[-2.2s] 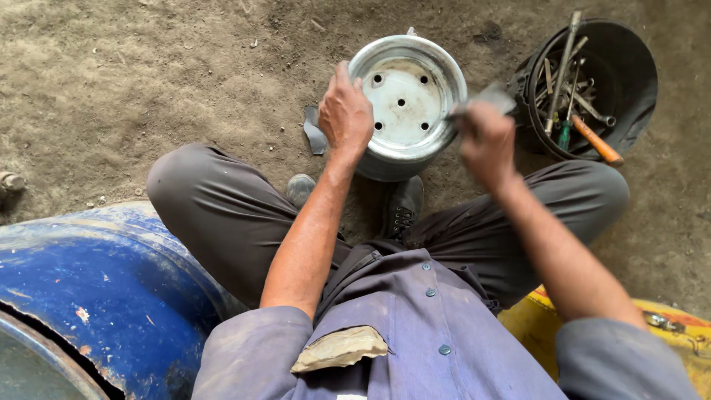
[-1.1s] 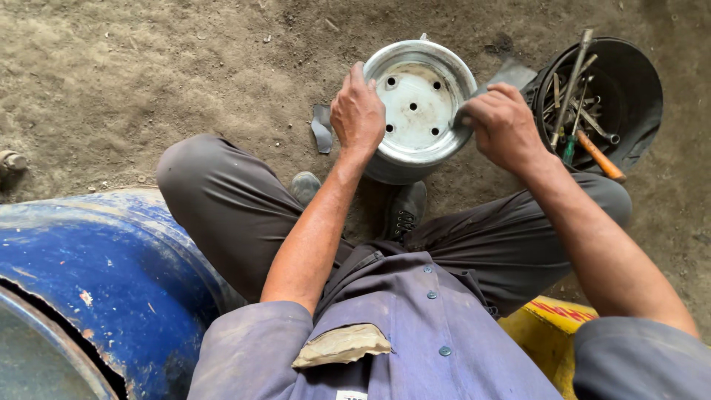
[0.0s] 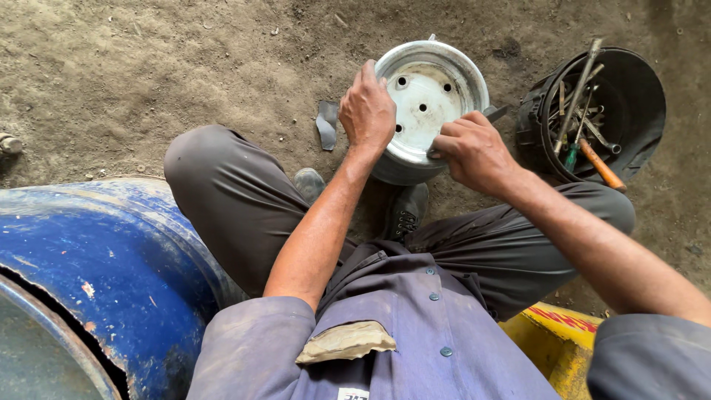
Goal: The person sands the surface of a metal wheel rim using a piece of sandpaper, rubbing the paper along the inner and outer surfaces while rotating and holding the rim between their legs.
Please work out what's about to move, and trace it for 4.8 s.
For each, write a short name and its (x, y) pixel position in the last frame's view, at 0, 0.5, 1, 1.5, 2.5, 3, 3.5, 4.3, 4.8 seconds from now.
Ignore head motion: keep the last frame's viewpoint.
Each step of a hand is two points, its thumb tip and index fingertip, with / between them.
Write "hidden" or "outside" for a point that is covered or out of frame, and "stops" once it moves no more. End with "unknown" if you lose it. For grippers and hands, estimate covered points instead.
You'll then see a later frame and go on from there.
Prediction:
dark gray sandpaper sheet: (471, 127) (461, 133) (469, 133) (493, 107) (504, 92) (500, 90) (463, 133) (483, 111) (444, 137)
right hand: (446, 146)/(439, 152) (433, 152)/(434, 156) (439, 153)/(437, 158) (465, 134)/(458, 143) (473, 119)/(471, 126) (484, 120)/(475, 125) (434, 151)/(434, 153) (456, 137)/(453, 140) (420, 148)/(417, 151)

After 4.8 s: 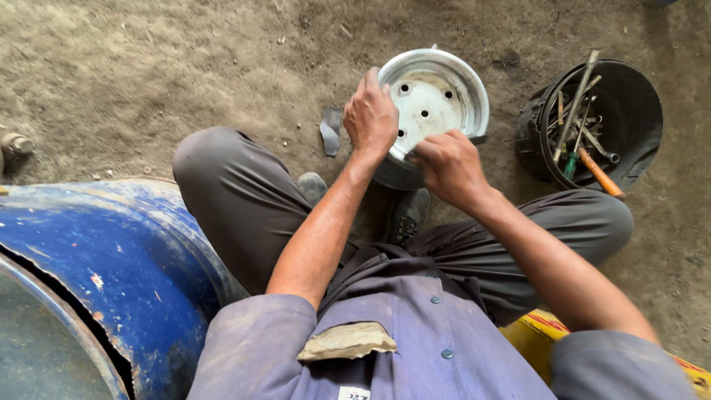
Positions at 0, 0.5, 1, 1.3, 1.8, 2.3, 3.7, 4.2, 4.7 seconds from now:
dark gray sandpaper sheet: (447, 146) (456, 149) (477, 144) (459, 153) (472, 147) (467, 149) (460, 145) (470, 147) (459, 155)
right hand: (423, 156)/(419, 158) (421, 159)/(423, 160) (440, 153)/(443, 158) (438, 167)/(429, 160) (470, 176)/(448, 162) (488, 151)/(472, 147) (482, 141)/(462, 130) (465, 160)/(448, 154) (464, 168)/(439, 164)

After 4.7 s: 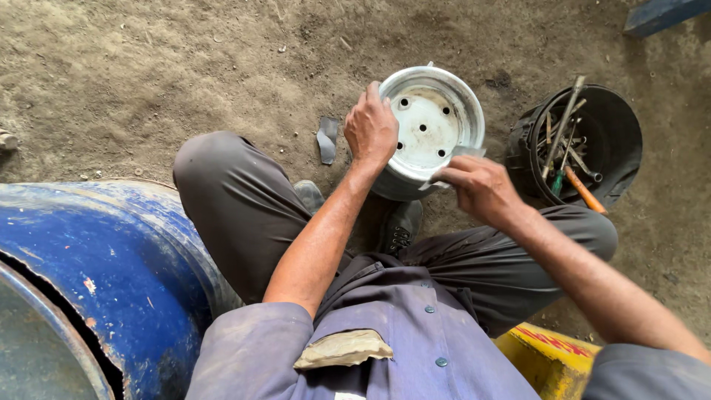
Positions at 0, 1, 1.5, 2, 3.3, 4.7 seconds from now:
dark gray sandpaper sheet: (455, 163) (484, 124) (415, 165) (374, 123) (391, 147) (417, 167)
left hand: (385, 100)/(374, 83) (384, 97)/(372, 82) (363, 80)/(379, 86) (332, 89)/(371, 83) (344, 94)/(375, 88) (350, 96)/(375, 93)
right hand: (460, 176)/(436, 172) (468, 142)/(460, 144) (423, 163)/(416, 164) (378, 123)/(376, 124) (396, 153)/(393, 148) (433, 169)/(422, 168)

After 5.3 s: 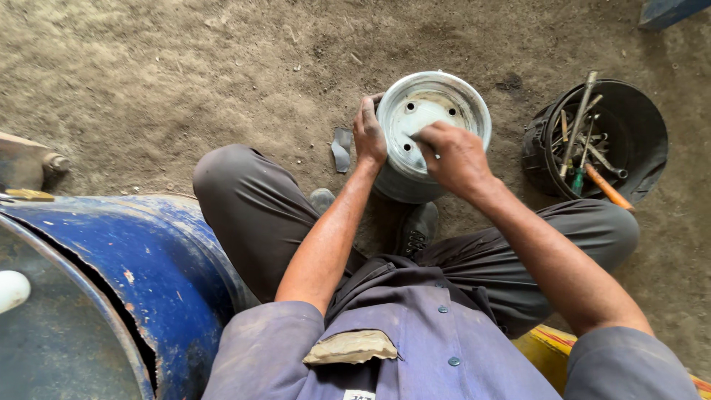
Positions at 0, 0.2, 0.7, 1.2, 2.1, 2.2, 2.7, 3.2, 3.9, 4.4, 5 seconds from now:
silver metal wheel rim: (432, 131) (433, 130) (431, 127) (431, 126) (429, 120) stops
dark gray sandpaper sheet: (424, 150) (418, 153) (406, 143) (413, 140) (423, 153) (424, 153) (419, 149) (423, 145) (421, 144) (419, 144) (411, 137)
right hand: (418, 143)/(415, 140) (412, 156)/(411, 140) (406, 156)/(413, 121) (409, 144)/(425, 126) (423, 152)/(410, 152) (417, 154)/(409, 152) (409, 152)/(409, 147) (404, 142)/(407, 132) (404, 148)/(405, 134) (403, 148)/(411, 129) (393, 136)/(405, 123)

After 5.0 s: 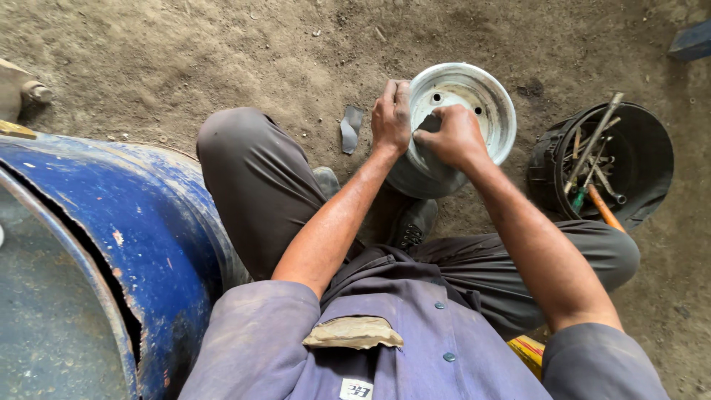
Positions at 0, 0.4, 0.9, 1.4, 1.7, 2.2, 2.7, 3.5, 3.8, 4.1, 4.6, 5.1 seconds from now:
dark gray sandpaper sheet: (435, 140) (438, 151) (437, 152) (436, 151) (450, 168) (450, 169) (446, 167) (432, 142) (437, 132) (432, 145) (432, 150) (442, 133)
left hand: (401, 82)/(408, 89) (415, 87)/(409, 87) (415, 88)/(409, 88) (413, 88)/(408, 90) (414, 89)/(408, 89) stops
right hand: (417, 136)/(432, 125) (421, 142)/(433, 132) (419, 139)/(433, 127) (419, 142)/(430, 134) (427, 154)/(437, 143) (428, 155)/(438, 142) (422, 148)/(435, 136) (418, 113)/(431, 114) (425, 102)/(439, 103) (418, 118)/(434, 123) (420, 124)/(435, 128) (428, 99)/(447, 101)

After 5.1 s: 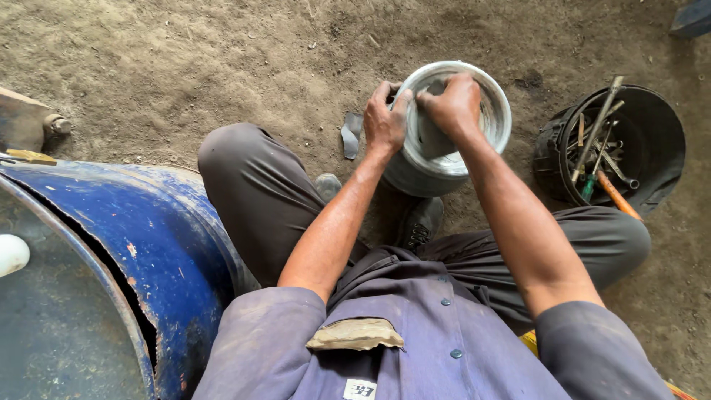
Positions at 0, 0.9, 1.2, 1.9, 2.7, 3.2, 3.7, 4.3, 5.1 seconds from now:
silver metal wheel rim: (450, 123) (449, 127) (448, 128) (451, 133) (444, 132) (451, 132) (473, 131) (476, 122) (470, 133)
dark gray sandpaper sheet: (435, 127) (431, 147) (434, 128) (472, 140) (501, 150) (506, 117) (425, 93) (432, 93) (511, 146)
left hand: (408, 89)/(403, 91) (407, 92)/(402, 92) (408, 93)/(402, 95) (414, 97)/(409, 101) (386, 101)/(399, 106) (384, 115)/(410, 109) (414, 166)/(451, 168) (412, 169)/(411, 177) (442, 120)/(438, 113)
right hand: (419, 94)/(439, 95) (409, 124)/(429, 119) (418, 93)/(443, 93) (463, 103)/(485, 99) (522, 122)/(502, 116) (528, 81)/(515, 91) (423, 57)/(438, 55) (435, 57)/(445, 60) (539, 117)/(523, 119)

